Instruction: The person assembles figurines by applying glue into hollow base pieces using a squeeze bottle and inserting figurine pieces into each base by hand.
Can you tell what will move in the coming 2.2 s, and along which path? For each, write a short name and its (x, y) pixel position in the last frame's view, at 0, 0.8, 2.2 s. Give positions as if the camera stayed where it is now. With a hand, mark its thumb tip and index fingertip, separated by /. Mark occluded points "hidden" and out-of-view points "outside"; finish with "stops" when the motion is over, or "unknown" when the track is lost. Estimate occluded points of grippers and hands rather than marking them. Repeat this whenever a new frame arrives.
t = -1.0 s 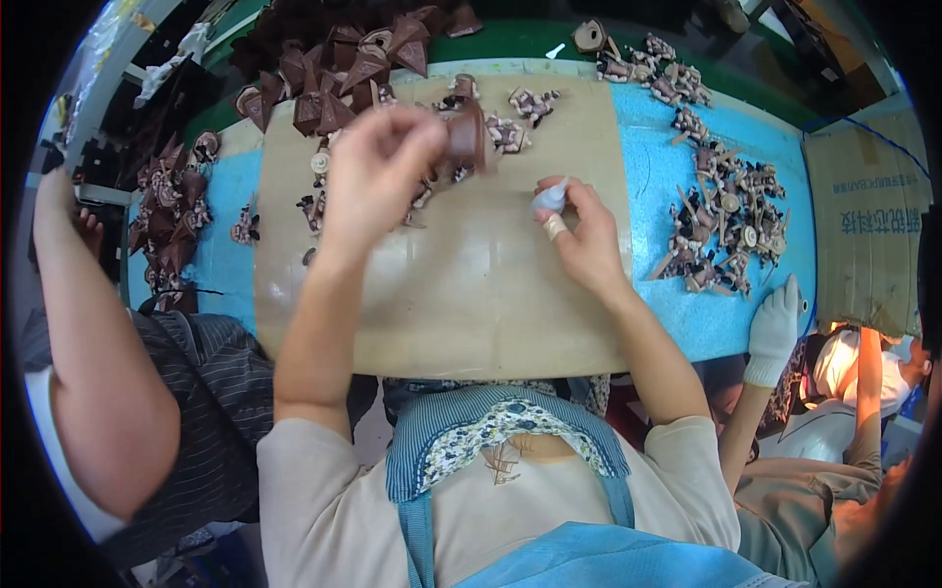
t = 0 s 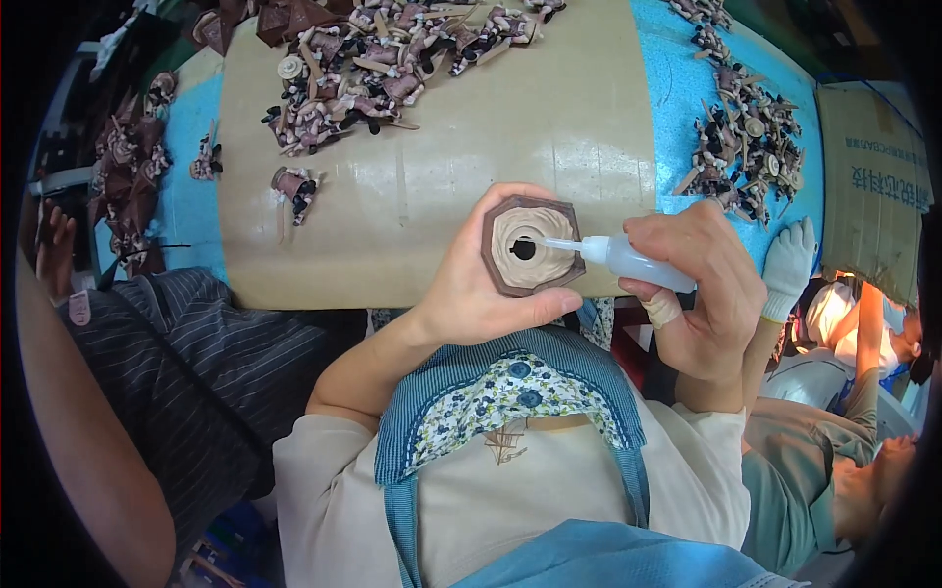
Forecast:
brown hollow figurine base: (531, 245) (537, 253) (502, 198)
translucent glue squeeze bottle: (636, 260) (646, 254) (567, 64)
small painted figurine: (505, 29) (505, 29) (608, 202)
left hand: (574, 310)/(549, 200) (579, 314)/(556, 216) (557, 200)/(464, 191)
right hand: (624, 278)/(642, 238) (631, 283)/(647, 251) (614, 231)/(598, 191)

